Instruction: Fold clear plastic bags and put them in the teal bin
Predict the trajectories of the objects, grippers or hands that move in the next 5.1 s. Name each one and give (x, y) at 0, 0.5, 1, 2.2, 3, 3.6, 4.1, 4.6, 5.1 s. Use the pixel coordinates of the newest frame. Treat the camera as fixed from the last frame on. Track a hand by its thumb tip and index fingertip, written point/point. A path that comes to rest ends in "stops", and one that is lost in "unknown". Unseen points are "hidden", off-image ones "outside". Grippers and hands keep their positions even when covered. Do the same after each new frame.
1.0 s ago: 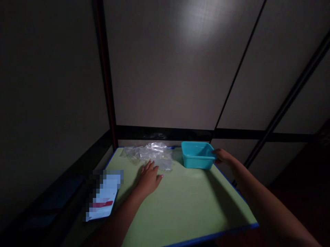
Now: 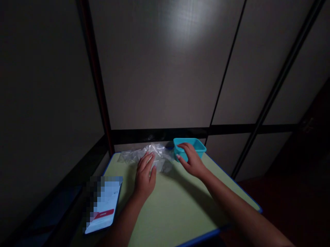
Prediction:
clear plastic bag: (160, 163) (163, 173) (169, 182) (162, 166) (167, 177) (162, 176) (164, 171) (163, 178) (163, 197)
left hand: (155, 166)/(157, 155) (165, 174)/(168, 163) (166, 174)/(168, 167) (160, 170)/(158, 168) (165, 174)/(161, 162) (145, 163)/(147, 165) (159, 169)/(158, 170) (153, 167)/(149, 162) (168, 191)/(163, 176)
right hand: (178, 156)/(176, 146) (165, 181)/(164, 173) (169, 168)/(167, 174) (183, 154)/(178, 156) (170, 166)/(166, 165) (171, 166)/(167, 163) (175, 159)/(171, 157) (171, 164)/(170, 161) (167, 172)/(168, 176)

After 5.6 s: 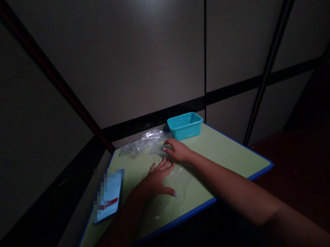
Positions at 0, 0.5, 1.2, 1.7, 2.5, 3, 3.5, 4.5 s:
clear plastic bag: (169, 183) (170, 179) (171, 183) (174, 178) (173, 182) (173, 178) (172, 176) (171, 172)
left hand: (176, 195)/(174, 164) (169, 193)/(164, 160) (174, 194)/(163, 160) (175, 190)/(164, 158) (172, 193)/(163, 160) (172, 184)/(162, 155) (174, 187)/(164, 157) (172, 181)/(163, 157)
right hand: (165, 150)/(163, 145) (167, 158)/(165, 148) (165, 161)/(163, 150) (176, 163)/(172, 145) (186, 179)/(172, 154) (180, 171)/(173, 146) (186, 180)/(173, 151) (181, 173)/(173, 146)

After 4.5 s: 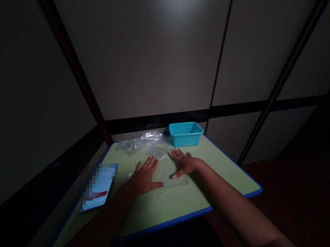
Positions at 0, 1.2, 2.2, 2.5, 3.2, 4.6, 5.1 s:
clear plastic bag: (163, 176) (168, 183) (152, 179) (152, 179) (151, 179) (158, 176) (158, 177)
left hand: (163, 185)/(158, 160) (165, 195)/(161, 164) (143, 151)/(152, 154) (143, 152)/(153, 155) (144, 152)/(155, 157) (158, 162)/(156, 170) (159, 165)/(154, 174)
right hand: (173, 180)/(171, 151) (165, 163)/(164, 153) (174, 213)/(158, 205) (173, 219)/(155, 210) (163, 207)/(147, 193) (157, 179)/(151, 177) (162, 176)/(162, 173)

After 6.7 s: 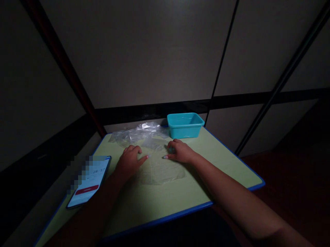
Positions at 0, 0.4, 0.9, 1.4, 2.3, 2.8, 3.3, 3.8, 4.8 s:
clear plastic bag: (156, 167) (159, 168) (163, 170) (163, 172) (160, 174) (163, 175) (164, 173) stops
left hand: (146, 156)/(141, 154) (158, 172)/(155, 158) (162, 183)/(165, 160) (157, 164)/(159, 155) (153, 157)/(152, 145) (153, 161)/(155, 146) (157, 167)/(160, 156) (159, 172)/(163, 157) (160, 175)/(162, 157)
right hand: (166, 158)/(168, 149) (168, 149)/(174, 145) (165, 152)/(172, 147) (163, 154)/(169, 151) (163, 156)/(162, 153) (162, 165)/(160, 156) (167, 144)/(170, 150) (166, 138)/(166, 149) (178, 156)/(177, 153)

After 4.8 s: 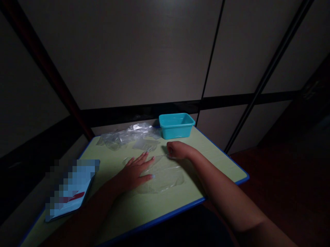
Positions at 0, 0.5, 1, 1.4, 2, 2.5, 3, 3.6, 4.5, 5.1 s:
left hand: (152, 176)/(154, 159) (152, 176)/(155, 159) (152, 174)/(154, 157) (152, 178)/(154, 159) (152, 178)/(154, 159) (151, 175)/(153, 157) (134, 152)/(134, 149) (134, 158)/(123, 158) (131, 152)/(129, 144) (145, 162)/(147, 160)
right hand: (170, 157)/(169, 153) (174, 154)/(171, 152) (167, 148)/(169, 148) (169, 149)/(173, 152) (162, 145)/(161, 153) (168, 142)/(169, 150) (166, 143)/(167, 145) (163, 147)/(167, 150) (163, 149)/(166, 152) (163, 152)/(162, 152)

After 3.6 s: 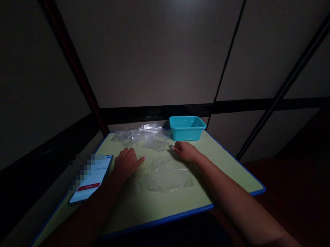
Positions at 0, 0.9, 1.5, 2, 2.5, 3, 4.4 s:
left hand: (144, 156)/(134, 155) (142, 150)/(140, 143) (155, 161)/(157, 159) (147, 156)/(140, 144) (153, 157)/(148, 140) (159, 168)/(160, 164) (155, 160)/(156, 160)
right hand: (172, 148)/(175, 152) (172, 150)/(175, 153) (172, 153)/(171, 153) (171, 155)/(171, 156) (170, 155)/(171, 156) (172, 156)/(171, 156) (172, 153)/(176, 154)

